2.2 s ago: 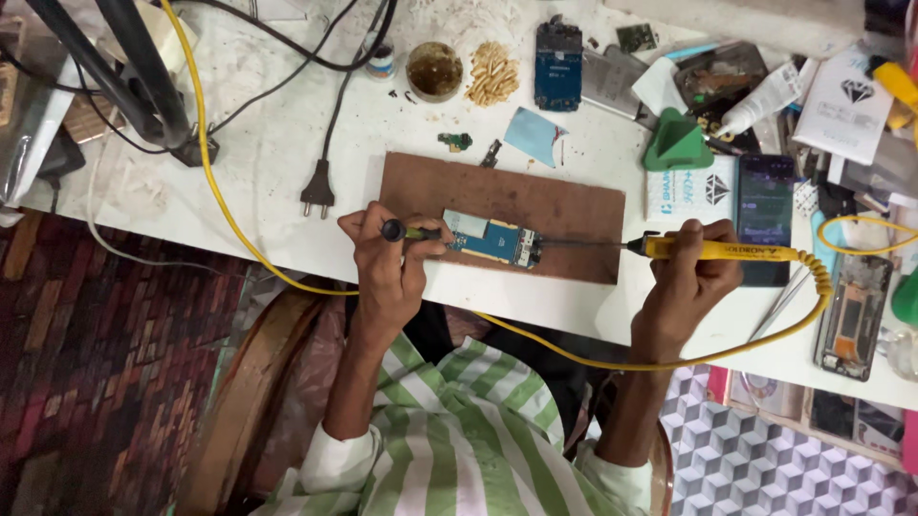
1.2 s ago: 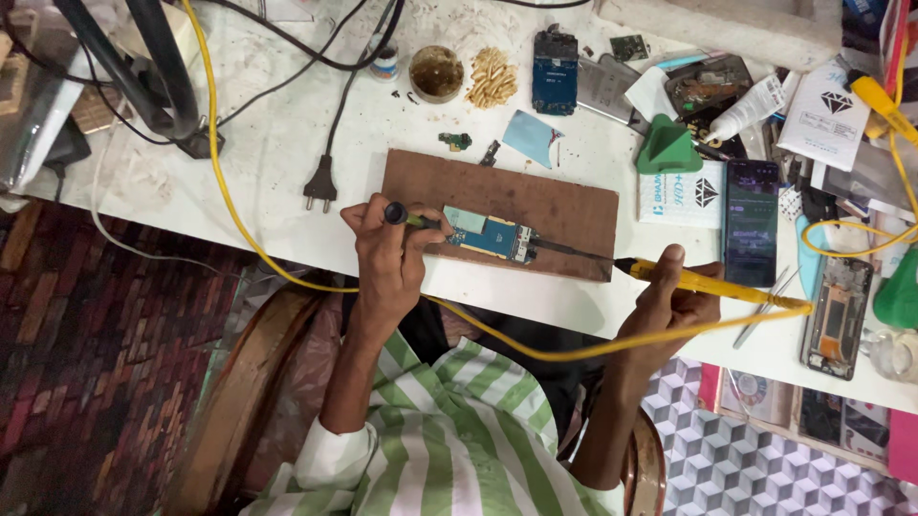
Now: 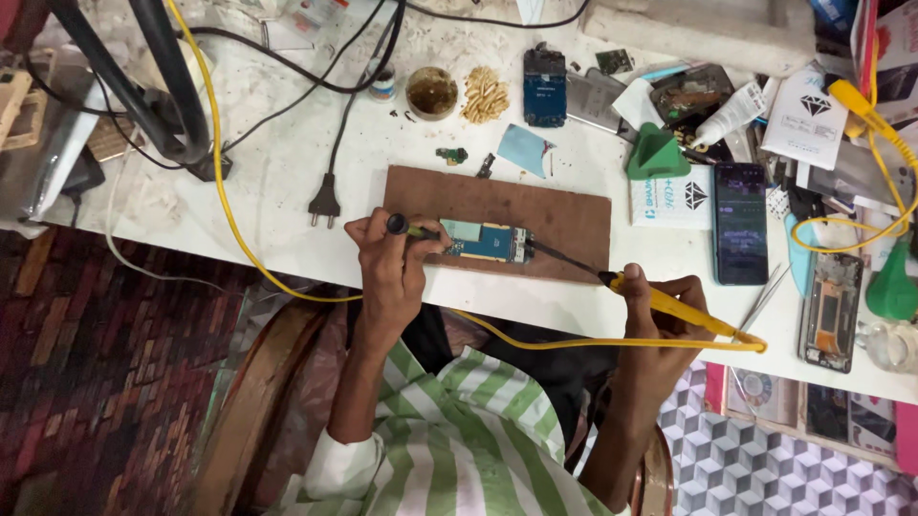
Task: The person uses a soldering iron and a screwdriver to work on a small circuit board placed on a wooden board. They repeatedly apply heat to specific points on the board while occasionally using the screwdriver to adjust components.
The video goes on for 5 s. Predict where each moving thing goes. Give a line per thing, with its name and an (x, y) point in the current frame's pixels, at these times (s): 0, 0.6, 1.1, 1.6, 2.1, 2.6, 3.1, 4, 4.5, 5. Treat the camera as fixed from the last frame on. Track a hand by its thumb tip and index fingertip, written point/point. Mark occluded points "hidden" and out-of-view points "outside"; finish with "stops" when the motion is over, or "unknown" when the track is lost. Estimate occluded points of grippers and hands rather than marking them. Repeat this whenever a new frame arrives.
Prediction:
yellow soldering iron: (638, 291) (621, 307) (637, 310) (603, 136) (573, 107) (578, 125) (567, 130) (578, 132) (579, 137) (574, 126)
left hand: (426, 233)/(433, 242) (414, 230)/(427, 218) (415, 227)/(427, 230) (420, 231)/(434, 232) stops
right hand: (636, 269)/(641, 300) (638, 291)/(639, 333) (671, 297)/(663, 333) (632, 132)/(614, 128) (589, 113)/(576, 93) (609, 128)/(582, 119) (596, 131)/(570, 120) (610, 131)/(583, 124) (614, 137)/(586, 130) (603, 127)/(577, 120)

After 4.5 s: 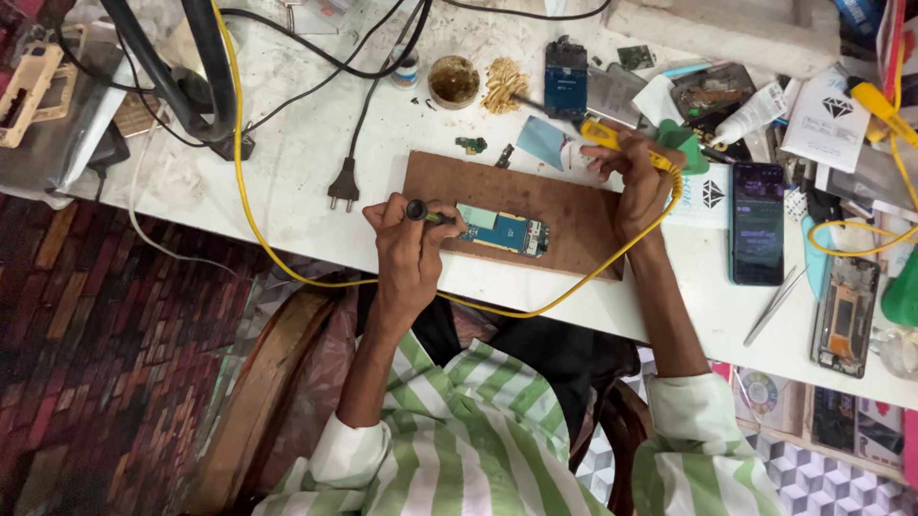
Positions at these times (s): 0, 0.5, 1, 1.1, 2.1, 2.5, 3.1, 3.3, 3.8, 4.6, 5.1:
yellow soldering iron: (600, 133) (595, 122) (587, 130) (591, 135) (667, 274) (656, 271) (653, 279) (653, 271) (658, 240) (655, 262) (657, 261)
right hand: (636, 134)/(607, 127) (625, 123)/(598, 117) (620, 129)/(593, 126) (628, 126)/(598, 126) (711, 288)/(671, 276) (700, 277)/(661, 277) (693, 293)/(666, 282) (698, 275)/(670, 269) (684, 222)/(671, 241) (675, 234)/(674, 287) (677, 227)/(670, 282)

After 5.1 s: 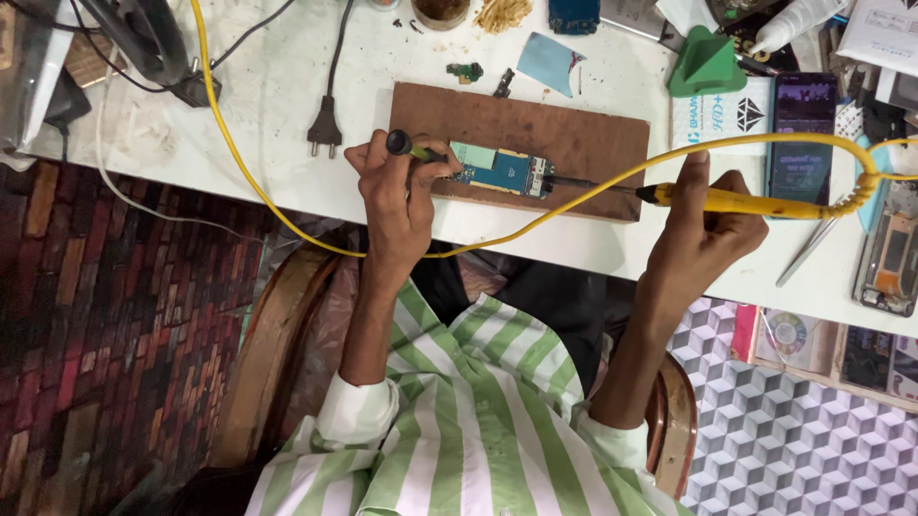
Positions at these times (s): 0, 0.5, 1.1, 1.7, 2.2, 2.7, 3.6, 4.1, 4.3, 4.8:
yellow soldering iron: (680, 195) (675, 194) (664, 214) (659, 195) (715, 189) (675, 57) (586, 40) (589, 53) (588, 44) (597, 37)
right hand: (707, 152)/(693, 219) (695, 152)/(686, 216) (677, 180)/(681, 229) (656, 168)/(672, 204) (745, 164)/(733, 203) (685, 51)/(685, 59) (604, 41)/(596, 46) (612, 46)/(602, 63) (607, 43)/(600, 52) (611, 37)/(604, 45)

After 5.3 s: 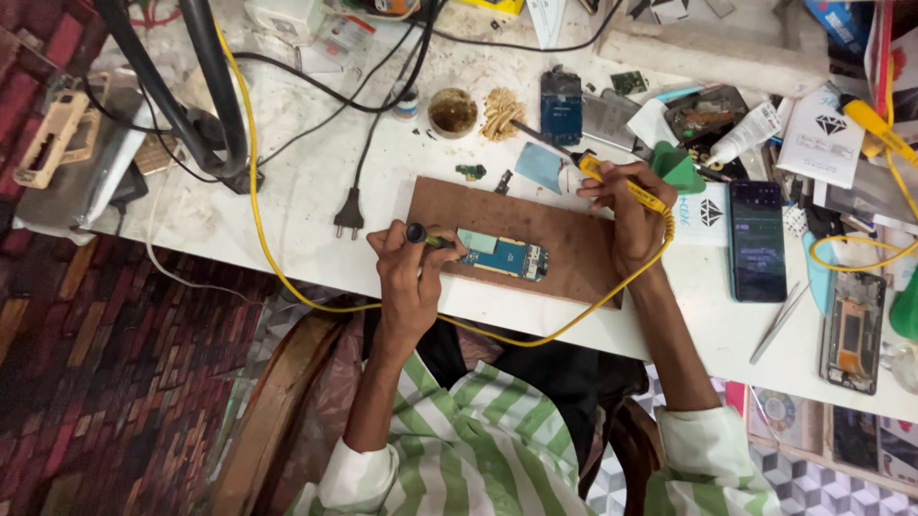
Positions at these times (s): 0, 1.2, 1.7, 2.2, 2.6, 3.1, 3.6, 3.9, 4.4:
yellow soldering iron: (591, 166) (581, 167) (685, 265) (675, 309) (654, 326) (651, 332) (641, 330) (627, 344) (609, 357)
right hand: (614, 171)/(602, 172) (599, 178)/(588, 179) (692, 289)/(696, 258) (720, 325)/(677, 305) (700, 331)/(667, 326) (699, 339)/(669, 335) (679, 334)/(651, 339) (667, 334)/(642, 361) (632, 352)/(622, 374)

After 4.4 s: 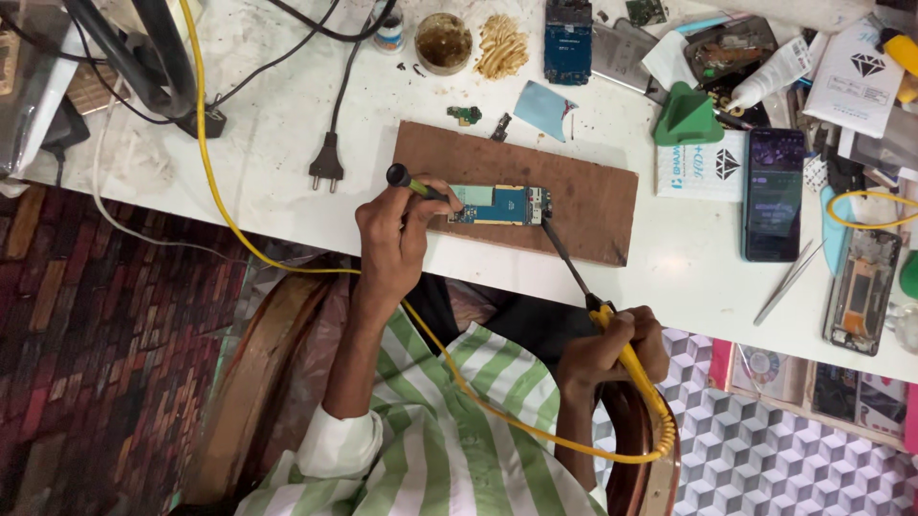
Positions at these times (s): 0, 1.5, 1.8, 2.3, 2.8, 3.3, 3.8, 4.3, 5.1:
yellow soldering iron: (607, 320) (623, 332) (658, 158) (607, 80) (590, 110) (591, 102) (586, 93) (600, 94) (655, 253)
left hand: (424, 192)/(441, 185) (417, 193)/(431, 185) (420, 189)/(433, 178) (407, 191)/(420, 160) (410, 190)/(427, 173) (413, 189)/(433, 172) (420, 193)/(435, 183) stops
right hand: (632, 316)/(619, 337) (663, 321)/(645, 328) (665, 164)/(662, 178) (628, 84)/(612, 79) (617, 102)/(605, 112) (615, 96)/(605, 106) (602, 93)/(593, 98) (619, 93)/(606, 100) (670, 277)/(677, 247)

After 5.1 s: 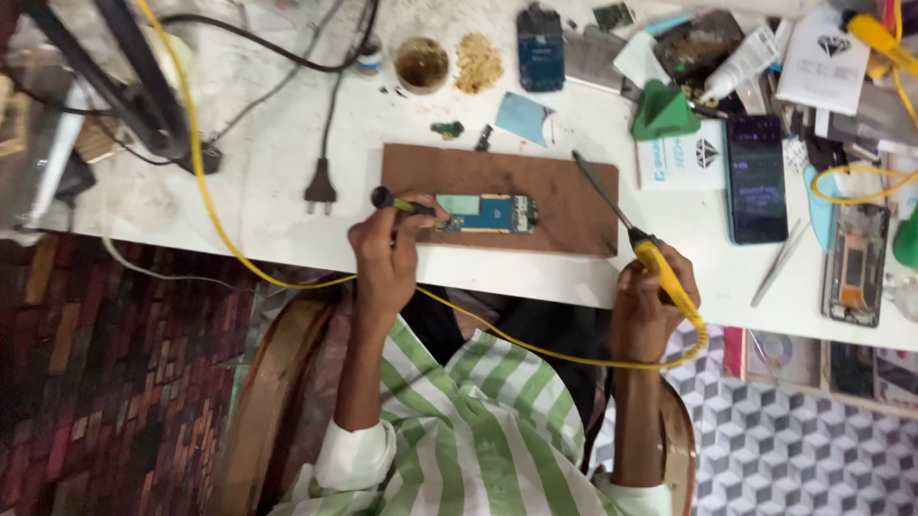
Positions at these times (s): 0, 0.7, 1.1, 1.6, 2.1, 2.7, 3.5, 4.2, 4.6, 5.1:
yellow soldering iron: (647, 252) (652, 285) (644, 284) (639, 290) (625, 296) (623, 287) (620, 286) (625, 287) (628, 284) (623, 270)
green and black screwdriver: (403, 204) (406, 211) (407, 212) (405, 213) (406, 209) (406, 192) (442, 175) (433, 195) (454, 203) (436, 208)
left hand: (413, 212)/(425, 206) (418, 216)/(431, 206) (418, 215)/(430, 210) (413, 218)/(428, 210) (412, 216)/(428, 203) (417, 203)/(429, 191) (445, 181)/(461, 167) (433, 205)/(451, 185) (449, 208)/(465, 189) (442, 207)/(457, 198)
right hand: (663, 274)/(668, 245) (688, 285)/(656, 294) (681, 281)/(652, 292) (673, 284)/(649, 291) (642, 297)/(638, 303) (640, 291)/(637, 291) (634, 287)/(632, 288) (645, 288)/(639, 282) (645, 280)/(640, 278) (628, 259)/(626, 273)

